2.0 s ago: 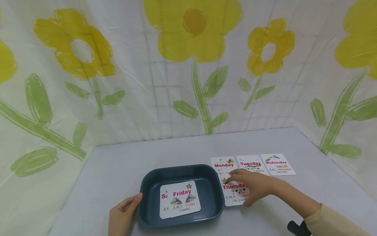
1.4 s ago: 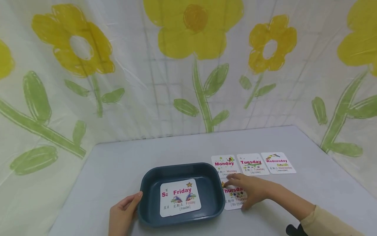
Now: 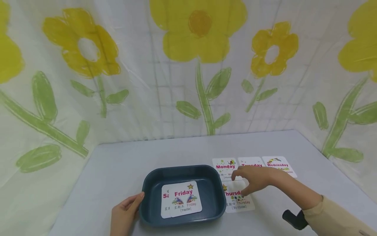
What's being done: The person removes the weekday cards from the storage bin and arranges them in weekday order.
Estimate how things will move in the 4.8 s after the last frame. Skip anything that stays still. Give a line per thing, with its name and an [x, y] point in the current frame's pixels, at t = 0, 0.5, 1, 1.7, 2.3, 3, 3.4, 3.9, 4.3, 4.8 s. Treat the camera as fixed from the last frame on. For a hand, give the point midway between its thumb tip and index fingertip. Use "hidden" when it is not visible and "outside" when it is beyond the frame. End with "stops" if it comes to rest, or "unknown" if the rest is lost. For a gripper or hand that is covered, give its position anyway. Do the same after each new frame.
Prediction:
Friday card: [184, 199] [184, 199] [184, 199] [184, 199] [185, 199] [189, 194] [203, 189] [230, 186] [250, 188] [262, 191]
right hand: [234, 190] [204, 189] [184, 198] [180, 204] [179, 203] [185, 199] [200, 195] [228, 193] [247, 193] [259, 197]

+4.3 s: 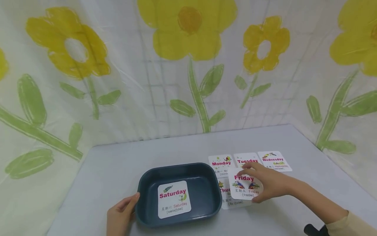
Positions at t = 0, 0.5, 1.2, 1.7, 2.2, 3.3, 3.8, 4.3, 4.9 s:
Friday card: [245, 184] [258, 186] [260, 188] stops
right hand: [243, 189] [255, 192] [257, 195] [262, 192] [272, 197] [216, 184] [191, 193] [174, 202] [170, 207]

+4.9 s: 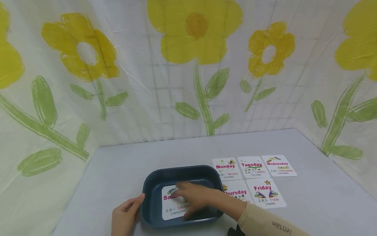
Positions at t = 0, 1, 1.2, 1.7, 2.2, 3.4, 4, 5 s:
Saturday card: [178, 201] [176, 202] [176, 200] [181, 196] [196, 190] [250, 185] [272, 186] [295, 190]
right hand: [174, 208] [172, 206] [172, 205] [178, 202] [192, 195] [247, 192] [270, 194] [291, 196]

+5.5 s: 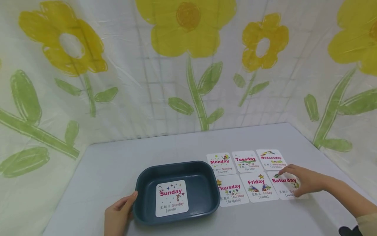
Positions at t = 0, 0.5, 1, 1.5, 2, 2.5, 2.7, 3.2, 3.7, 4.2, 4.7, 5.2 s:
Sunday card: [172, 198] [172, 198] [172, 198] [172, 198] [172, 198] [172, 198] [172, 198] [172, 199] [171, 201] [166, 203] [163, 202] [162, 203]
right hand: [283, 187] [272, 183] [251, 183] [230, 178] [201, 181] [175, 193] [170, 195] [164, 204] [163, 206] [162, 208] stops

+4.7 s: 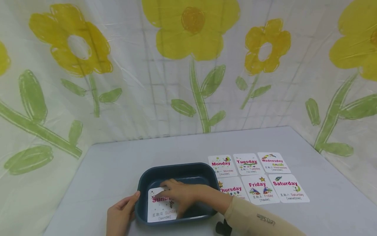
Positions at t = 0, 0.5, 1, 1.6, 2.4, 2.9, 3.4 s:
Sunday card: [164, 203] [164, 204] [166, 199] [181, 192] [232, 193] [243, 215] [245, 230]
right hand: [162, 209] [161, 210] [163, 205] [180, 199] [232, 201] [240, 222] outside

